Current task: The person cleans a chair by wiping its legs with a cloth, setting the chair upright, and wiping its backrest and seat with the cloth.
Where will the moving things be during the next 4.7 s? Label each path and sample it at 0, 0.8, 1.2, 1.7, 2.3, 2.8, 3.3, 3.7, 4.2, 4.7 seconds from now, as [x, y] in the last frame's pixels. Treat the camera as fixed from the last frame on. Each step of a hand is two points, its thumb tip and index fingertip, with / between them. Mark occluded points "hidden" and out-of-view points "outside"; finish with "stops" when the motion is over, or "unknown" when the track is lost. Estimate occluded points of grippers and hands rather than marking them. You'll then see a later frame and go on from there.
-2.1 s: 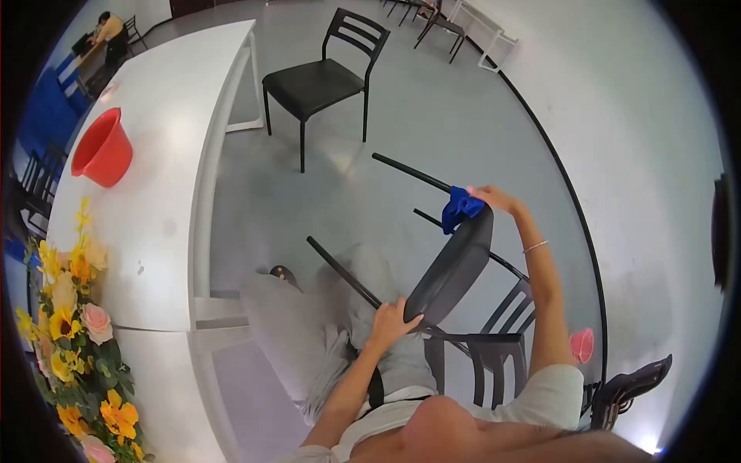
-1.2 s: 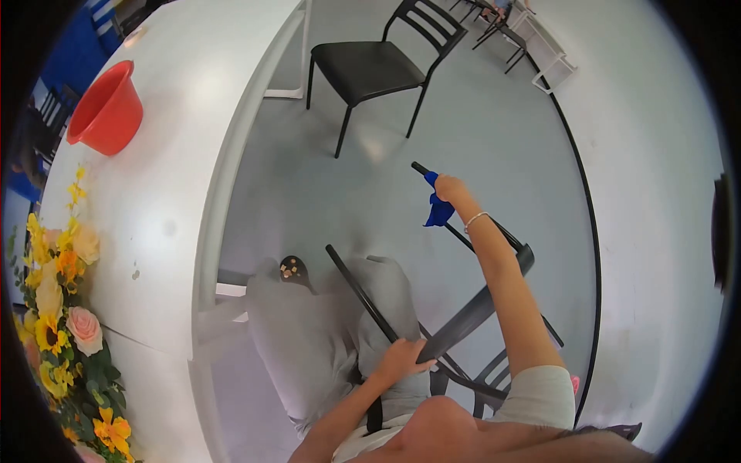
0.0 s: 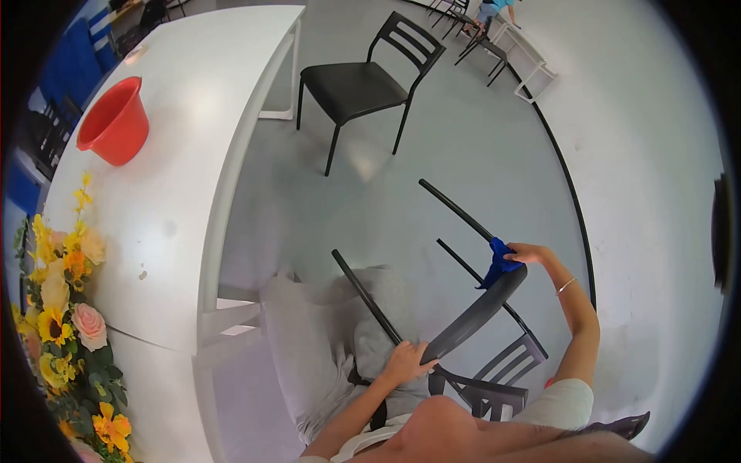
black slatted chair: [479, 315] [458, 297] [450, 285] [471, 308] [478, 327] [468, 312] [456, 300] [455, 298] [462, 305] [463, 309]
blue cloth: [499, 263] [400, 204] [366, 196] [456, 230] [497, 253] [450, 227] [401, 193] [402, 196] [482, 240] [466, 237]
left hand: [437, 360]/[425, 344] [426, 351]/[410, 340] [426, 344]/[409, 333] [434, 356]/[420, 344] [439, 362]/[427, 345] [433, 356]/[421, 342] [424, 343]/[411, 328] [421, 344]/[408, 332] [423, 352]/[410, 337] [427, 351]/[414, 337]
right hand: [501, 257]/[502, 253] [398, 189]/[403, 191] [369, 181]/[371, 185] [456, 224]/[457, 213] [501, 256]/[503, 246] [449, 216]/[452, 206] [401, 181]/[405, 176] [402, 185]/[408, 179] [484, 238]/[489, 228] [460, 223]/[469, 212]

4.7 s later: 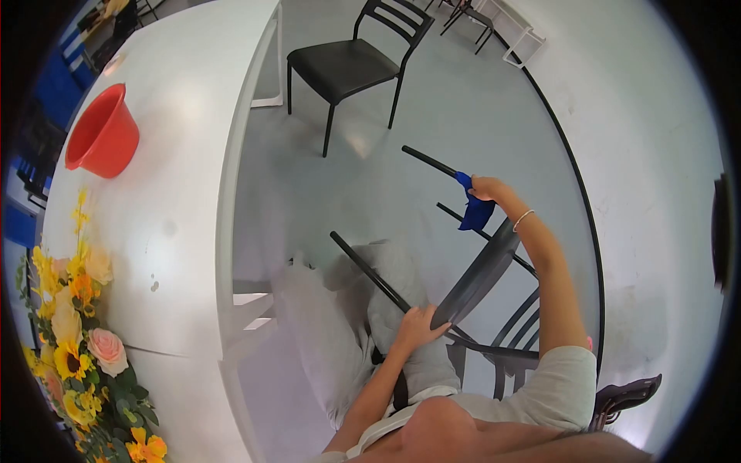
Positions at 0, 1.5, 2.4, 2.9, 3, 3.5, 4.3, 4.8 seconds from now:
black slatted chair: [479, 278] [488, 274] [491, 282] [486, 282] [487, 281] [497, 279] [490, 262] [482, 251]
blue cloth: [475, 206] [511, 180] [501, 186] [488, 199] [488, 217] [466, 240] [430, 254] [423, 245]
left hand: [448, 323]/[434, 310] [443, 319]/[432, 313] [452, 319]/[437, 314] [445, 315]/[430, 310] [446, 315]/[431, 310] [447, 316]/[433, 309] [426, 303]/[418, 289] [416, 295]/[408, 282]
right hand: [468, 192]/[474, 181] [528, 179]/[519, 178] [517, 181]/[503, 183] [502, 188]/[497, 196] [498, 208]/[493, 214] [470, 234]/[473, 234] [436, 248]/[437, 245] [427, 234]/[429, 229]

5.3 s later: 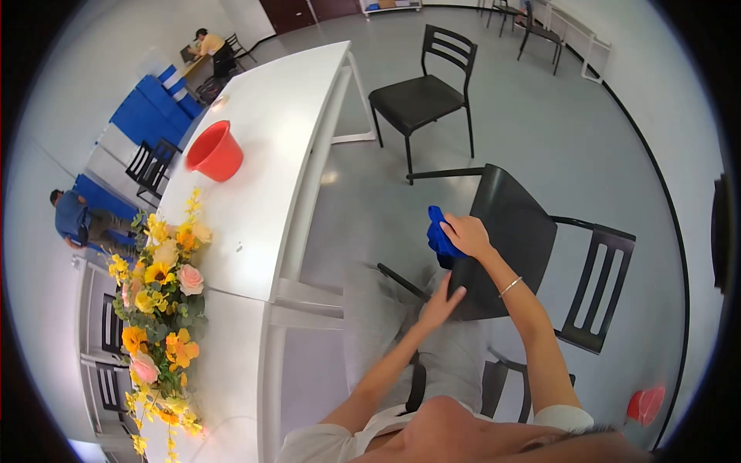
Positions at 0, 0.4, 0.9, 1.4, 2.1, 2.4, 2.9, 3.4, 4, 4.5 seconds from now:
black slatted chair: [505, 243] [501, 243] [502, 246] [506, 251] [486, 240] [484, 231] [488, 228] [486, 226] [482, 222] [488, 226]
blue cloth: [441, 237] [441, 250] [441, 248] [437, 264] [426, 259] [398, 256] [424, 285] [437, 299] [440, 292] [419, 273]
left hand: [461, 289]/[449, 270] [461, 296]/[440, 277] [468, 308]/[447, 282] [453, 302]/[444, 289] [414, 269]/[410, 257] [382, 254]/[380, 255] [433, 291]/[433, 287] [440, 299]/[432, 299] [432, 286]/[440, 284] [407, 267]/[414, 267]
right hand: [442, 224]/[450, 223] [442, 235]/[449, 236] [448, 236]/[454, 237] [445, 255]/[449, 253] [434, 251]/[437, 250] [434, 244]/[435, 238] [444, 237]/[443, 238] [447, 239]/[446, 238] [442, 249]/[446, 250] [450, 249]/[454, 250]

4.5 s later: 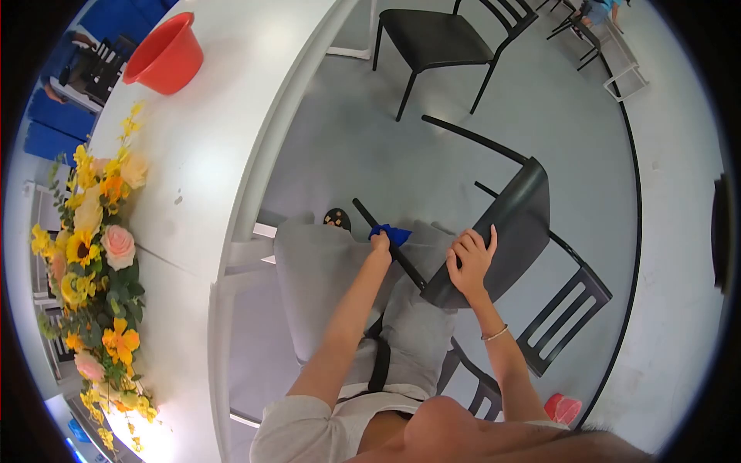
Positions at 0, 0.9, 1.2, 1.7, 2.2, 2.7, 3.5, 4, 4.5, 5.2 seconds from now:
black slatted chair: [504, 240] [492, 231] [497, 239] [506, 250] [518, 247] [504, 228] [504, 257] [510, 257] [516, 234] [510, 226]
blue cloth: [391, 236] [366, 228] [413, 264] [414, 264] [384, 213] [371, 211] [416, 302] [417, 282] [401, 219] [391, 204]
left hand: [379, 226]/[386, 227] [358, 224]/[364, 228] [404, 261]/[411, 261] [405, 253]/[414, 251] [379, 206]/[382, 205] [367, 206]/[369, 205] [414, 301]/[418, 295] [409, 274]/[414, 271] [396, 208]/[400, 207] [383, 197]/[391, 199]
right hand: [452, 249]/[455, 250] [445, 261]/[448, 265] [450, 251]/[452, 254] [456, 257]/[458, 258] [469, 271]/[470, 272] [461, 261]/[458, 255] [447, 283]/[445, 280] [458, 279]/[456, 275] [468, 252]/[466, 246] [468, 244]/[465, 237]

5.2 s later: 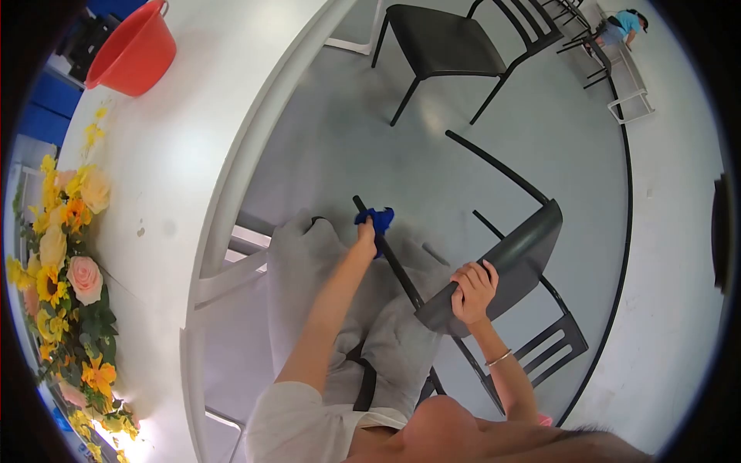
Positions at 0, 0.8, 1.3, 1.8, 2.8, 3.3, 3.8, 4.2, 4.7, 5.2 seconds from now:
black slatted chair: [507, 272] [512, 290] [513, 282] [503, 257] [490, 278] [488, 279] [490, 279] [480, 262] [475, 254] [471, 252]
blue cloth: [376, 222] [404, 246] [394, 203] [373, 224] [376, 324] [389, 297] [403, 282] [407, 288] [382, 263] [354, 254]
left hand: [368, 214]/[377, 217] [390, 230]/[400, 232] [392, 190]/[396, 194] [364, 213]/[375, 214] [368, 317]/[372, 311] [394, 314]/[386, 295] [408, 299]/[396, 289] [410, 302]/[403, 289] [387, 276]/[378, 267] [352, 253]/[350, 241]
right hand: [459, 287]/[457, 279] [464, 283]/[463, 279] [470, 276]/[469, 269] [458, 271]/[454, 265] [415, 286]/[414, 285] [413, 288]/[411, 283] [444, 289]/[444, 278] [575, 315]/[586, 316] [565, 317]/[565, 319] [562, 325]/[562, 325]

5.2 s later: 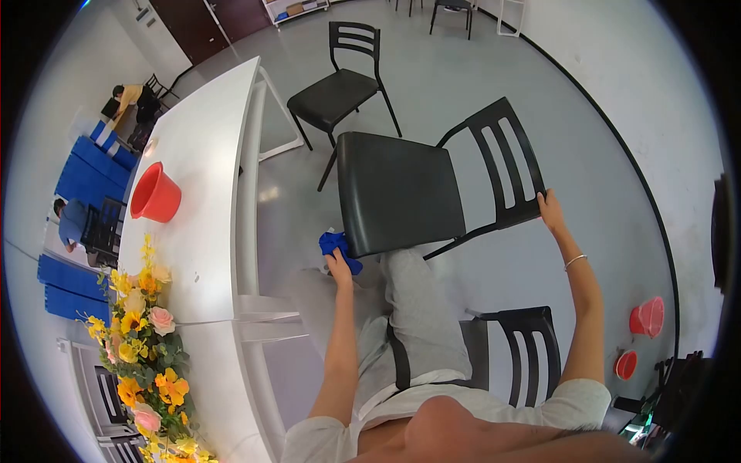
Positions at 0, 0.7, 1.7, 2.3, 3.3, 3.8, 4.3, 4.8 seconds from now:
black slatted chair: [403, 194] [388, 199] [408, 179] [385, 171] [338, 230] [340, 225] [347, 221] hidden
blue cloth: [338, 249] [318, 248] [353, 232] [321, 268] [345, 275] [406, 269] [387, 165] [410, 238]
left hand: [333, 246]/[332, 243] [324, 249]/[323, 251] [350, 237]/[346, 230] [317, 273]/[319, 266] [346, 284]/[343, 274] [406, 287]/[408, 279] [407, 166]/[399, 158] [411, 253]/[416, 251]
right hand: [538, 192]/[544, 194] [520, 182]/[515, 183] [481, 177]/[486, 166] [434, 152]/[449, 147] [423, 227]/[426, 205] [424, 281]/[429, 260] [420, 290]/[431, 264] unknown

